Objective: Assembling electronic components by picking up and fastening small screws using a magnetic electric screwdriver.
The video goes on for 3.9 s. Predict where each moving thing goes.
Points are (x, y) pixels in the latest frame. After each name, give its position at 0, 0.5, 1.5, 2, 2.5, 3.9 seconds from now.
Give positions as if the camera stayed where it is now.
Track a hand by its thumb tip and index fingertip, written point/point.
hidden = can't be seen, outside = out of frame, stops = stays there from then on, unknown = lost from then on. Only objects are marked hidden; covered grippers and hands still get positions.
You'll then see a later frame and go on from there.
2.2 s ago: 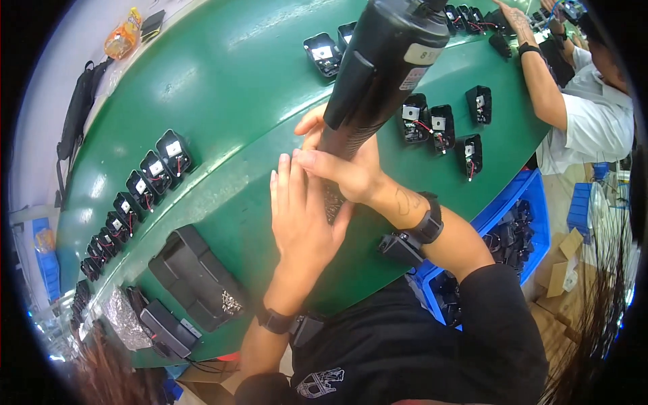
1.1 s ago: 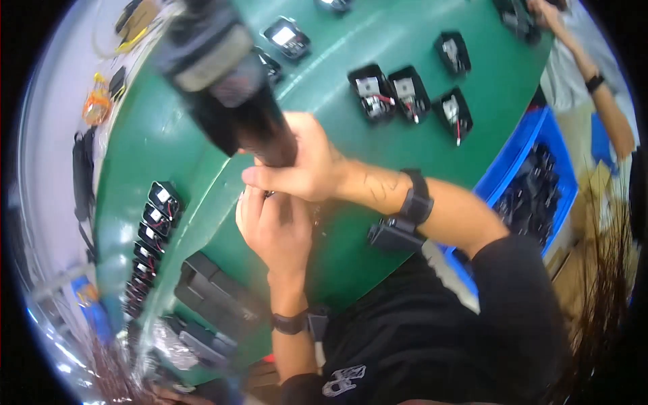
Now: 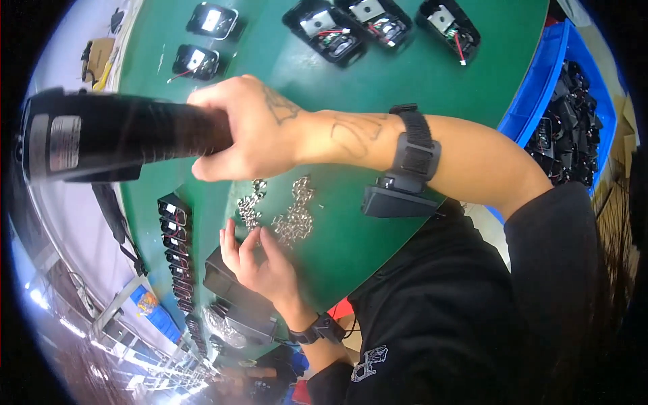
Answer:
black electric screwdriver: (127, 134) (179, 98) (225, 81) (224, 77) (229, 69) (226, 60)
pile of small silver screws: (278, 215) (278, 215) (264, 222) (264, 211) (265, 206) (274, 204)
left hand: (260, 232)/(255, 230) (268, 241)/(262, 234) (318, 230)/(285, 217) (321, 207)/(290, 200) (322, 210)/(296, 207) (301, 230)/(282, 226)
right hand: (206, 166)/(208, 142) (212, 160)/(216, 136) (211, 150)/(212, 122) (213, 147)/(213, 118) (218, 143)/(218, 112) (225, 135)/(225, 108)

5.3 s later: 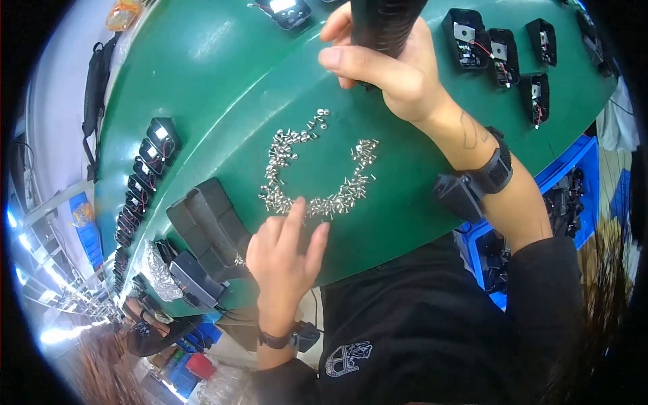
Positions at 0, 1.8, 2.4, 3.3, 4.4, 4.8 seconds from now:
black electric screwdriver: (385, 22) (379, 16) (378, 16) (383, 15) (385, 11) (378, 10)
left hand: (322, 227)/(303, 202) (297, 207)/(278, 195) (288, 199)/(262, 183) (289, 224)/(288, 204) (277, 209)/(273, 193) (268, 205)/(264, 188)
right hand: (331, 85)/(332, 58) (320, 73)/(333, 64) (312, 61)/(321, 42) (325, 63)/(334, 52) (320, 56)/(323, 41) (314, 58)/(322, 42)

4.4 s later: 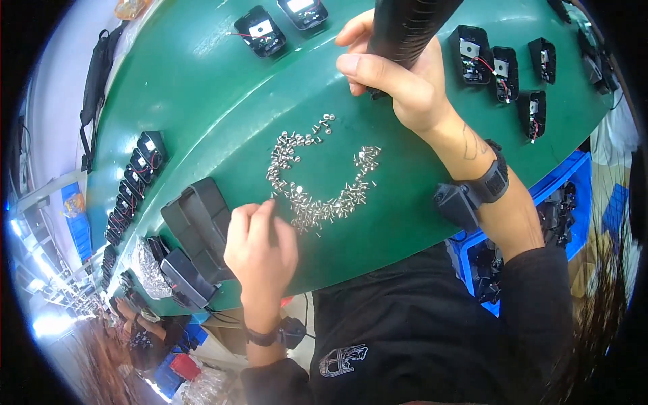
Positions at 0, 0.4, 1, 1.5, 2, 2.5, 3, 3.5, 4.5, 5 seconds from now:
black electric screwdriver: (410, 25) (404, 24) (375, 23) (355, 9) outside (335, 0) outside outside outside outside
pile of small silver screws: (320, 180) (317, 182) (308, 193) (319, 189) (319, 185) (330, 189) (334, 172) (331, 163) (331, 169) (334, 171)
left hand: (276, 219)/(273, 203) (267, 215)/(264, 197) (274, 184)/(258, 156) (298, 171)/(282, 142) (303, 182)/(286, 145) (334, 169)/(309, 124) (352, 179)/(322, 128) (350, 158)/(339, 130) (340, 152)/(332, 131) (349, 142)/(340, 124)
right hand: (337, 66)/(340, 49) (333, 68)/(340, 51) (308, 95)/(319, 68) (312, 93)/(315, 64) (308, 94)/(313, 64) (306, 88)/(309, 57) (306, 88)/(313, 59) (306, 86)/(316, 53) stops

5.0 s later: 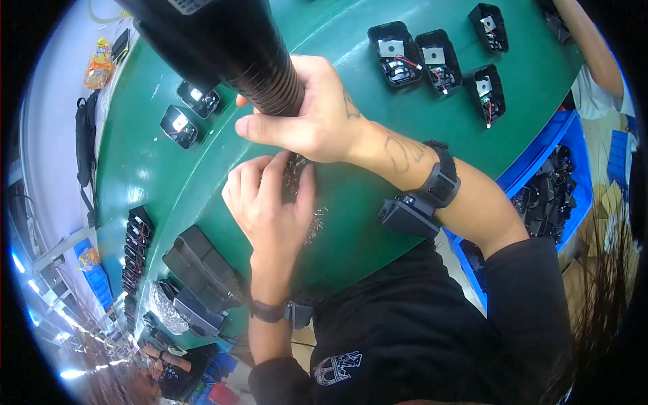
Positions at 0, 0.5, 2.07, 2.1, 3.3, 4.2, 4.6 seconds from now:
black electric screwdriver: (223, 43) (260, 38) (507, 203) (509, 202) (552, 136) (454, 41) (454, 33)
pile of small silver screws: (299, 194) (287, 210) (291, 201) (290, 201) (296, 196) (296, 196) (305, 186)
left hand: (302, 168)/(288, 154) (311, 153)/(296, 142) (310, 256)/(297, 250) (312, 256)/(299, 250) (317, 263)/(284, 250) (353, 268)/(317, 250) (356, 221)/(292, 180)
right hand: (242, 131)/(248, 101) (250, 120)/(253, 94) (398, 221)/(394, 174) (399, 222)/(394, 175) (456, 172)/(449, 123) (370, 125)/(376, 90) (372, 128)/(387, 114)

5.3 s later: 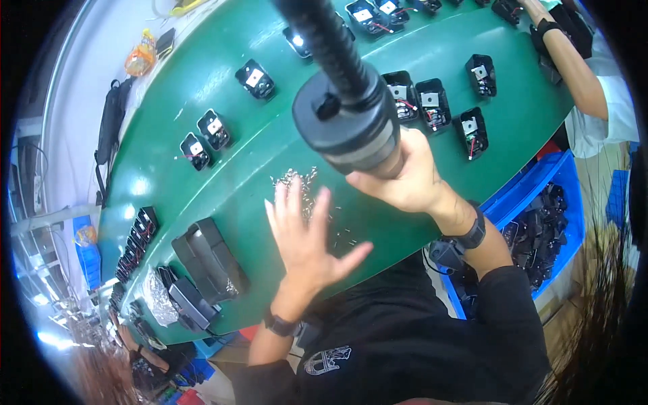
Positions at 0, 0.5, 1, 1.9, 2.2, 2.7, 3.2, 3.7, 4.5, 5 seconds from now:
black electric screwdriver: (356, 127) (399, 124) (402, 143) (284, 280) (360, 310) (157, 307) (86, 177) (113, 161) (133, 165) (210, 160)
pile of small silver screws: (304, 197) (302, 182) (294, 184) (300, 203) stops
black plastic housing with wires: (214, 130) (214, 130) (214, 130) (214, 130) (214, 130) (214, 130) (214, 130) (214, 130) (215, 141) (216, 147)
left hand: (363, 239)/(328, 190) (317, 191)/(307, 164) (307, 194)/(299, 188) (242, 243)/(250, 240) (229, 253)/(240, 261) (189, 253)/(191, 258) (185, 215)/(168, 197) (205, 174)/(185, 144) (209, 177)/(192, 149) (237, 159)/(204, 112)
right hand: (352, 178)/(357, 153) (358, 173)/(360, 141) (341, 185)/(343, 136) (274, 374)/(355, 332) outside/(424, 389) (113, 362)/(172, 371) (78, 228)/(49, 152) (116, 173)/(103, 130) (146, 185)/(136, 169) (193, 242)/(146, 131)

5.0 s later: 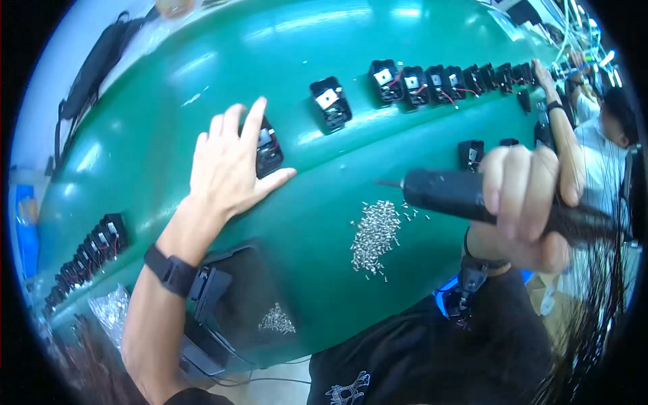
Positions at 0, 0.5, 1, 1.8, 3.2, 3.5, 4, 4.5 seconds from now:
black electric screwdriver: (511, 202) (569, 238) (568, 241) (553, 253) (549, 270) (535, 282) stops
black plastic housing with wires: (265, 147) (305, 116) (337, 108) (308, 105) stops
black plastic housing with wires: (330, 103) (333, 99) (363, 94) (338, 96) stops
left hand: (287, 168)/(265, 96) (324, 135)/(308, 70) (349, 123)/(344, 67) (342, 229)/(350, 223) (329, 226)/(333, 218) (332, 228)/(346, 207) (326, 223)/(335, 213) (356, 221)/(350, 209)
right hand: (555, 267)/(586, 195) (551, 286)/(584, 239) (548, 280)/(576, 241) (532, 293)/(565, 256) (522, 325)/(565, 292) (503, 329)/(546, 301) (505, 330)/(543, 308) (507, 333)/(546, 308)

